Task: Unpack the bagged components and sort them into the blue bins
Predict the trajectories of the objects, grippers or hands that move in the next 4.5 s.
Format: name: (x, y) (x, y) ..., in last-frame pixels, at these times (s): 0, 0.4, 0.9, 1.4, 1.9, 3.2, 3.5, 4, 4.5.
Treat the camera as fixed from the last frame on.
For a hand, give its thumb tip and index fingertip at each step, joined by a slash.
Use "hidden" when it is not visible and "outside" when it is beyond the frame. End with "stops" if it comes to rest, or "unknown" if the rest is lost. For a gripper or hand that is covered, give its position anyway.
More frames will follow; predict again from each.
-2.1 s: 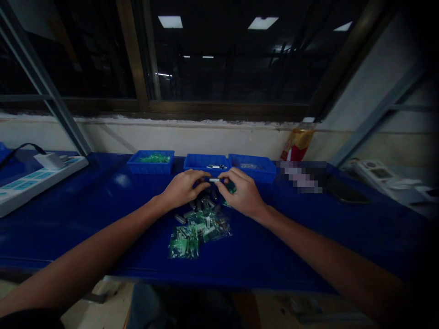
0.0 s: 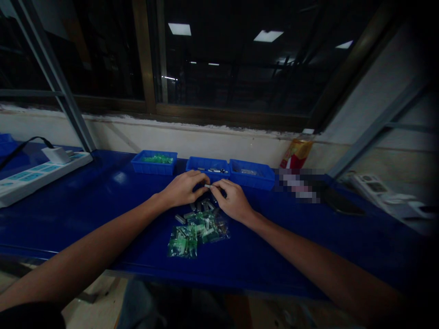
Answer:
left hand: (206, 189)/(208, 184) (206, 183)/(203, 188) (208, 183)/(205, 186) (208, 185)/(208, 184) (209, 188)/(212, 177) (204, 185)/(202, 190) (206, 192)/(208, 186) (205, 182)/(201, 189) (208, 185)/(203, 194)
right hand: (212, 186)/(211, 191) (211, 190)/(210, 187) (210, 189)/(210, 185) (213, 183)/(213, 189) (213, 184)/(211, 181) (210, 190)/(209, 187) (210, 187)/(212, 192) (209, 187)/(207, 181) (210, 187)/(216, 197)

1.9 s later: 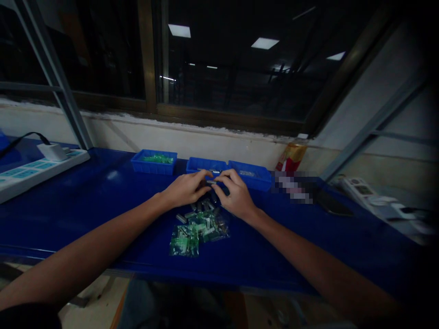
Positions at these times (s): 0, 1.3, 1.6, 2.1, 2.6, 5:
left hand: (210, 188)/(213, 178) (205, 185)/(202, 190) (207, 192)/(209, 186) (206, 182)/(201, 189) (209, 185)/(204, 194) (204, 187)/(204, 188)
right hand: (215, 185)/(212, 181) (211, 190)/(210, 187) (211, 188)/(212, 192) (210, 187)/(208, 182) (211, 188)/(216, 198) (218, 201)/(213, 188)

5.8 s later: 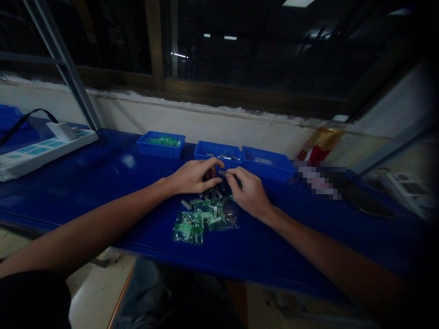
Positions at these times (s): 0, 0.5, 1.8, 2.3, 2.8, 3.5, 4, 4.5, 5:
left hand: (221, 181)/(224, 170) (222, 173)/(216, 179) (223, 176)/(224, 171) (222, 176)/(224, 170) (224, 178)/(223, 174) (224, 180)/(230, 169) (222, 176)/(222, 173) (225, 181)/(226, 174) (223, 174)/(219, 176)
right hand: (227, 176)/(223, 177) (224, 181)/(223, 176) (237, 170)/(233, 177) unknown

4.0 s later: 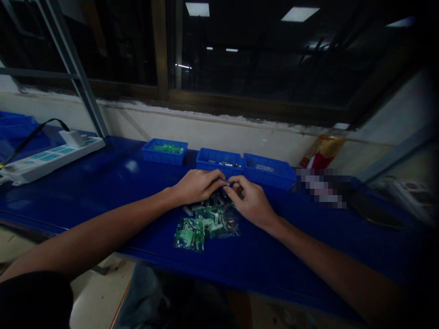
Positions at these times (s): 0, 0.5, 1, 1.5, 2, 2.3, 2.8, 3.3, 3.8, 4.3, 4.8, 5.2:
left hand: (223, 183)/(223, 180) (226, 188)/(227, 180) (224, 181)/(220, 183) (226, 188)/(226, 180) (224, 182)/(215, 187) (226, 188)/(228, 179) (225, 183)/(223, 182) (225, 186)/(228, 180) (225, 182)/(219, 185) (226, 184)/(227, 179) (224, 181)/(220, 183) (225, 187)/(229, 180)
right hand: (226, 187)/(227, 186) (231, 184)/(229, 190) (226, 190)/(227, 182) (232, 184)/(230, 190) (227, 189)/(226, 187) (232, 184)/(230, 192) (229, 189)/(229, 183) (233, 183)/(231, 192) (229, 187)/(228, 186) (234, 183)/(231, 188) (231, 186)/(229, 186) (233, 184)/(232, 193)

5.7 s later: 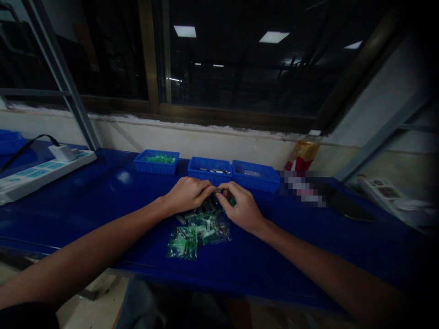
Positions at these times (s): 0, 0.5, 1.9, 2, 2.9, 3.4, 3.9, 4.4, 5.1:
left hand: (214, 188)/(211, 191) (215, 192)/(215, 188) (215, 194)/(219, 183) (215, 194)/(218, 186) (215, 190)/(215, 185) (214, 187)/(209, 191) (215, 192)/(217, 189) (215, 191)/(213, 189) (214, 190)/(210, 191)

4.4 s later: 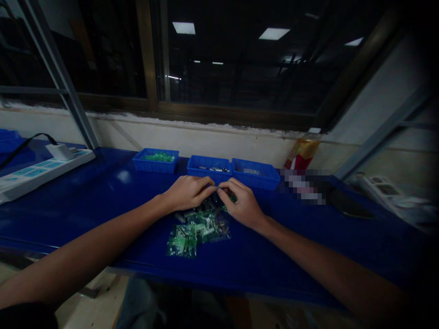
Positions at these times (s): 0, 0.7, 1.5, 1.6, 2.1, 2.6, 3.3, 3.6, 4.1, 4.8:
small silver metal tube: hidden hidden (202, 193) (201, 188) (201, 181) (211, 187) (212, 188) (212, 184) stops
left hand: (214, 189)/(213, 188) (213, 188)/(209, 189) (206, 192)/(202, 190) (203, 189)/(200, 188) (198, 182)/(199, 177) (209, 184)/(210, 184) (210, 185)/(206, 189) (211, 187)/(212, 182) (210, 185)/(208, 187) (211, 187)/(212, 182)
right hand: (220, 191)/(218, 191) (221, 189)/(221, 192) (224, 180)/(222, 169) (213, 195)/(209, 183) (208, 198)/(206, 184) (214, 191)/(212, 189) (213, 191)/(213, 187) (216, 186)/(213, 190) (213, 191)/(213, 183) (217, 186)/(216, 188)

